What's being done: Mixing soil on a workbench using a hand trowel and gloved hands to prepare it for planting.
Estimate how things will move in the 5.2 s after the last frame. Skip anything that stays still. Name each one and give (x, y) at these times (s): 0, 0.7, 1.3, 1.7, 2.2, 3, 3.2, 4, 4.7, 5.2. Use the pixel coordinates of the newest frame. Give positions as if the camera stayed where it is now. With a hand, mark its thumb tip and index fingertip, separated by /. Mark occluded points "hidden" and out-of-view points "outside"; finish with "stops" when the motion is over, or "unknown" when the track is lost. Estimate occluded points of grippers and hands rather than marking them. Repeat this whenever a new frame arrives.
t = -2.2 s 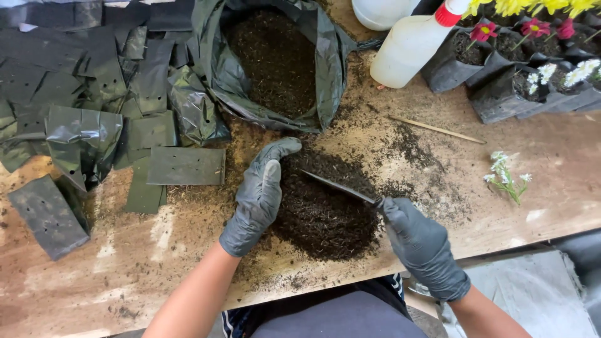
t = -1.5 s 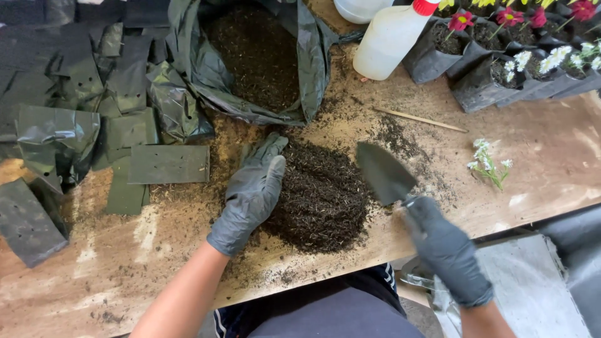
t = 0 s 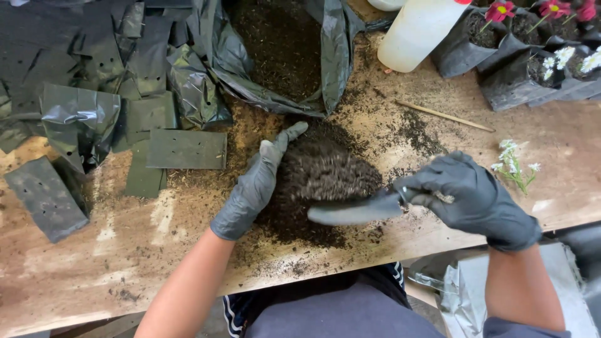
dark hand trowel: (387, 204) (377, 185) (371, 170) (352, 173) (371, 175) (451, 160) stops
pile of dark potting soil: (321, 183) (306, 178) (323, 172) (319, 171) (307, 176) (317, 173) (317, 173) (329, 180) (315, 173) (317, 172)
left hand: (268, 145)/(295, 123) (263, 123)/(284, 105) (268, 146)/(258, 128) (234, 143)/(229, 118) (253, 132)/(271, 119) (321, 208)/(305, 128) (326, 180)/(307, 129) (336, 165)/(327, 101) (303, 191)/(299, 135) (283, 185)/(296, 132)
right hand: (404, 197)/(393, 190) (406, 205)/(398, 194) (370, 195)/(372, 190) (349, 209)/(351, 201) (377, 200)/(375, 191) (320, 206)/(321, 121) (314, 188)/(319, 126) (343, 167)/(335, 109) (311, 179)/(315, 121) (324, 191)/(315, 124)

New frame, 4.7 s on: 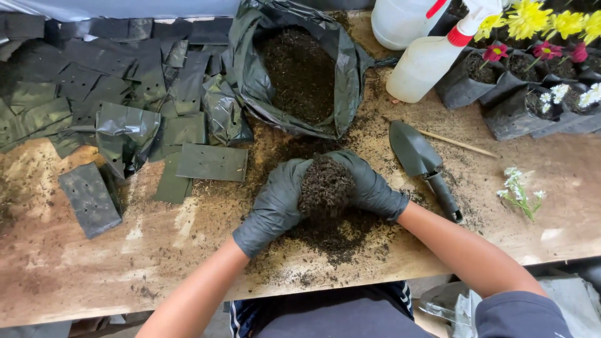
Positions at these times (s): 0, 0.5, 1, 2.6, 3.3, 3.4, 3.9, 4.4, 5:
pile of dark potting soil: (325, 192) (327, 191) (334, 203) (332, 192) (324, 201) (325, 199) (328, 198) (338, 210) (326, 201)
left hand: (313, 209)/(312, 157) (294, 202)/(309, 154) (335, 197)/(327, 142) (326, 198)/(328, 134) (334, 233)/(322, 161) (340, 214)/(327, 161) (305, 184)/(303, 174) (343, 200)/(332, 133) (316, 223)/(313, 169)
right hand: (321, 198)/(327, 146) (332, 209)/(327, 148) (341, 201)/(329, 151) (333, 188)/(321, 143) (328, 227)/(319, 151) (320, 212)/(320, 150) (336, 179)/(327, 155) (347, 209)/(331, 151) (330, 231)/(318, 161)

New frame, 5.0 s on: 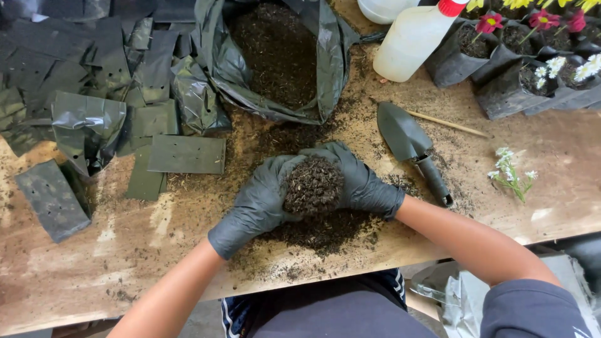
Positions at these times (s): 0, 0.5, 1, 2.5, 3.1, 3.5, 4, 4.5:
pile of dark potting soil: (314, 190) (319, 185) (325, 195) (326, 201) (311, 195) (308, 193) (316, 190) (315, 196)
left hand: (304, 213)/(299, 156) (290, 181)/(295, 164) (327, 182)/(322, 122) (309, 176)/(317, 130) (314, 229)/(302, 156) (286, 187)/(291, 179) (306, 172)/(311, 140) (308, 229)/(293, 138)
right hand: (319, 221)/(304, 147) (316, 191)/(312, 149) (343, 180)/(329, 127) (338, 179)/(319, 148) (319, 233)/(300, 147) (308, 192)/(305, 163) (326, 167)/(315, 135) (336, 226)/(309, 155)

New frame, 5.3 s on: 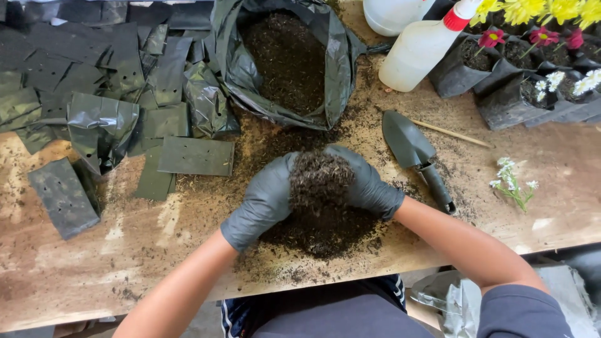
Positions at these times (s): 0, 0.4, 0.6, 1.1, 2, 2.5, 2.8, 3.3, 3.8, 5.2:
pile of dark potting soil: (320, 192) (324, 188) (321, 199) (316, 194) (332, 188) (317, 195) (318, 196) (328, 200) (319, 198) (322, 203)
left hand: (300, 198)/(300, 159) (315, 175)/(322, 125) (325, 184)/(317, 120) (289, 222)/(286, 174) (326, 187)/(315, 113) (300, 233)/(289, 165) (289, 219)/(283, 175) (317, 186)/(308, 138) (318, 178)/(300, 134) (268, 171)/(275, 142)
right hand: (315, 196)/(315, 147) (342, 162)/(334, 134) (337, 173)/(322, 139) (323, 226)/(315, 147) (352, 168)/(343, 130) (337, 229)/(338, 156) (331, 218)/(333, 174) (339, 183)/(326, 160) (346, 226)/(346, 184) (315, 178)/(311, 140)

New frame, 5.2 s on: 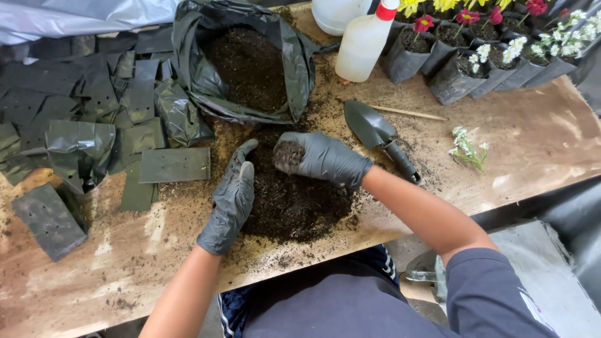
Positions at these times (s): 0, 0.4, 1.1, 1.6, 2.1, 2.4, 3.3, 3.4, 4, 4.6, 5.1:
pile of dark potting soil: (296, 192) (294, 187) (298, 188) (290, 176) (291, 186) (298, 185) (287, 190) (286, 189) (289, 196) (288, 185) (289, 176)
left hand: (243, 172)/(245, 144) (282, 197)/(256, 140) (281, 177)/(274, 165) (293, 170)/(265, 115) (302, 230)/(278, 170) (280, 186)/(271, 180) (275, 143)/(263, 125) (274, 136)/(266, 122) (280, 238)/(262, 153) (286, 195)/(267, 150) (291, 164)/(288, 122)
right hand: (282, 167)/(275, 135) (294, 191)/(274, 126) (291, 200)/(284, 142) (296, 179)/(281, 116) (301, 235)/(278, 162) (301, 205)/(283, 157) (281, 152)/(280, 122) (272, 134)/(272, 111) (321, 230)/(289, 148) (284, 197)/(274, 149) (295, 167)/(280, 113)

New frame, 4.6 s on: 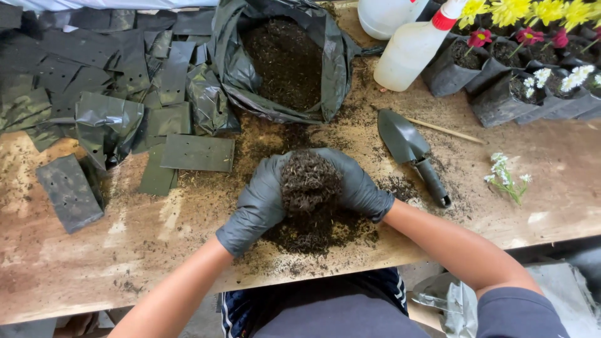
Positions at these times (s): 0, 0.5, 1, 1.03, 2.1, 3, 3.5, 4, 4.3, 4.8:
left hand: (306, 200)/(292, 150) (325, 175)/(325, 129) (318, 208)/(297, 147) (315, 205)/(299, 148) (307, 218)/(297, 133) (328, 156)/(307, 92) (318, 176)/(286, 135) (315, 169)/(312, 117) (321, 213)/(304, 130) (309, 216)/(304, 173)
right hand: (306, 203)/(301, 151) (326, 177)/(316, 117) (314, 217)/(302, 136) (312, 207)/(303, 136) (333, 225)/(317, 130) (359, 95)/(328, 112) (313, 210)/(306, 135) (325, 163)/(316, 130) (343, 191)/(328, 135) (319, 223)/(309, 170)

